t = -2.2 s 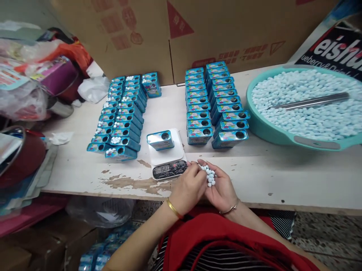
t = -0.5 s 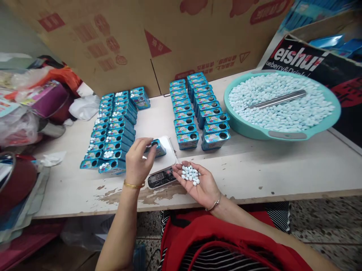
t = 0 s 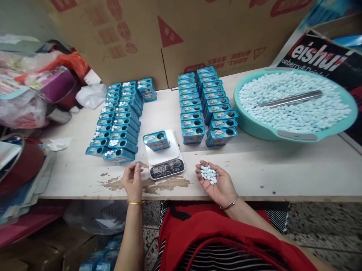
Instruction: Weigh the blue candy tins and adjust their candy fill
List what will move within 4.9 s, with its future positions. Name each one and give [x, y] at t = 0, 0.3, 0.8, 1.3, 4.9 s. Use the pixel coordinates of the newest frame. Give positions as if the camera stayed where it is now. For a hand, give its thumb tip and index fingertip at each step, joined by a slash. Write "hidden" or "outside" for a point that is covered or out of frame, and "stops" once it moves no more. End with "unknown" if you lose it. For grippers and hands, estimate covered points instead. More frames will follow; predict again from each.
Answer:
handful of pale candies: [209, 174] [206, 178] [204, 181] [206, 179] hidden
left hand: [139, 164]/[138, 165] [141, 168]/[141, 169] [154, 153]/[139, 135] [144, 145]/[139, 132] unknown
right hand: [207, 165]/[203, 161] [204, 168]/[200, 165] [202, 169]/[197, 169] [205, 167]/[199, 167] [218, 171]/[222, 157]

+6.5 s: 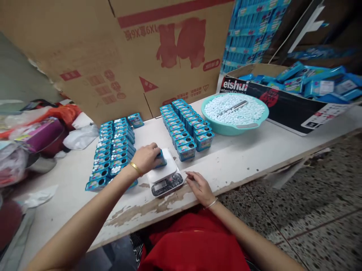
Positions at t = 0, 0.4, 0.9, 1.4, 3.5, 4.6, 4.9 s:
few pale candies: hidden hidden hidden hidden [230, 98] [183, 131] [166, 143]
left hand: [160, 159]/[158, 156] [141, 189]/[137, 194] [145, 209]/[146, 210] [144, 196]/[140, 186] unknown
right hand: [188, 180]/[185, 174] [190, 182]/[186, 177] [189, 183]/[186, 181] [187, 183]/[184, 182] [228, 87]/[224, 90] [157, 152]/[154, 153] [158, 139]/[161, 141]

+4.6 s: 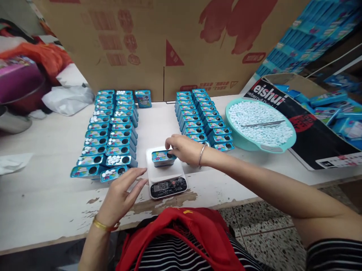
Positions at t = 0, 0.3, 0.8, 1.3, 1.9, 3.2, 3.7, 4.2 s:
few pale candies: [213, 137] [191, 148] hidden hidden hidden [192, 155] [182, 146] [183, 149]
left hand: [145, 181]/[147, 171] [139, 178]/[142, 170] [144, 175]/[147, 167] [146, 175]/[148, 168] [145, 175]/[147, 168] [143, 173]/[145, 166] [144, 178]/[147, 172] [131, 208]/[129, 195]
right hand: [170, 152]/[167, 151] [181, 139]/[183, 143] [178, 149]/[176, 148] [171, 146]/[168, 147] [174, 146]/[173, 144] [185, 151]/[183, 144] [174, 147]/[173, 147] [175, 152]/[173, 150]

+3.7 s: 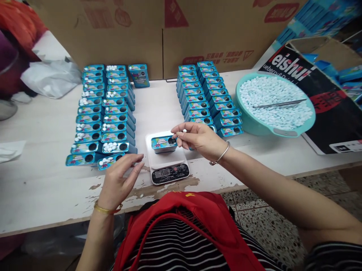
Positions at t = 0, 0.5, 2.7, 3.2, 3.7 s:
left hand: [141, 168]/[145, 161] [132, 195]/[128, 183] unknown

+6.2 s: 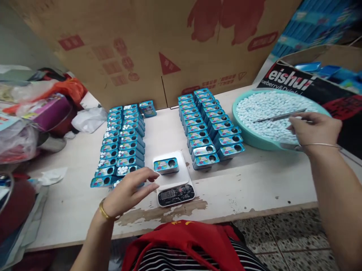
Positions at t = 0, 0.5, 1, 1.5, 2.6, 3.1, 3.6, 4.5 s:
blue candy tin: [166, 166] [166, 166] [166, 166] [166, 166] [166, 168] [164, 109] [168, 106] [168, 106]
blue candy tin: [148, 108] [148, 108] [148, 108] [148, 108] [148, 108] [148, 108] [146, 109] [167, 161]
few pale candies: hidden hidden [204, 184] hidden hidden hidden hidden [209, 207]
left hand: [148, 178]/[150, 172] [153, 186]/[157, 183] [153, 173]/[153, 163] [161, 173]/[159, 158] [165, 173]/[164, 157] [164, 109]/[164, 104] [147, 107]/[147, 102] [160, 169]/[159, 155]

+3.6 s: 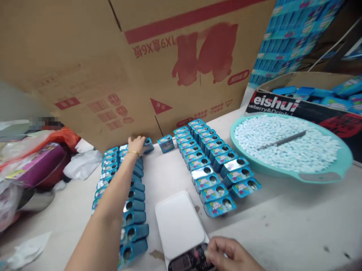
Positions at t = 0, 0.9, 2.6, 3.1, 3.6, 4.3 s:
blue candy tin: [145, 146] [177, 218] stops
left hand: [147, 146]/[146, 140] [170, 241]/[166, 216] [184, 236]/[184, 216] unknown
right hand: [207, 249]/[214, 262] outside [254, 158]/[254, 154] [271, 146]/[272, 140] [285, 138]/[295, 142] [182, 220]/[177, 225]

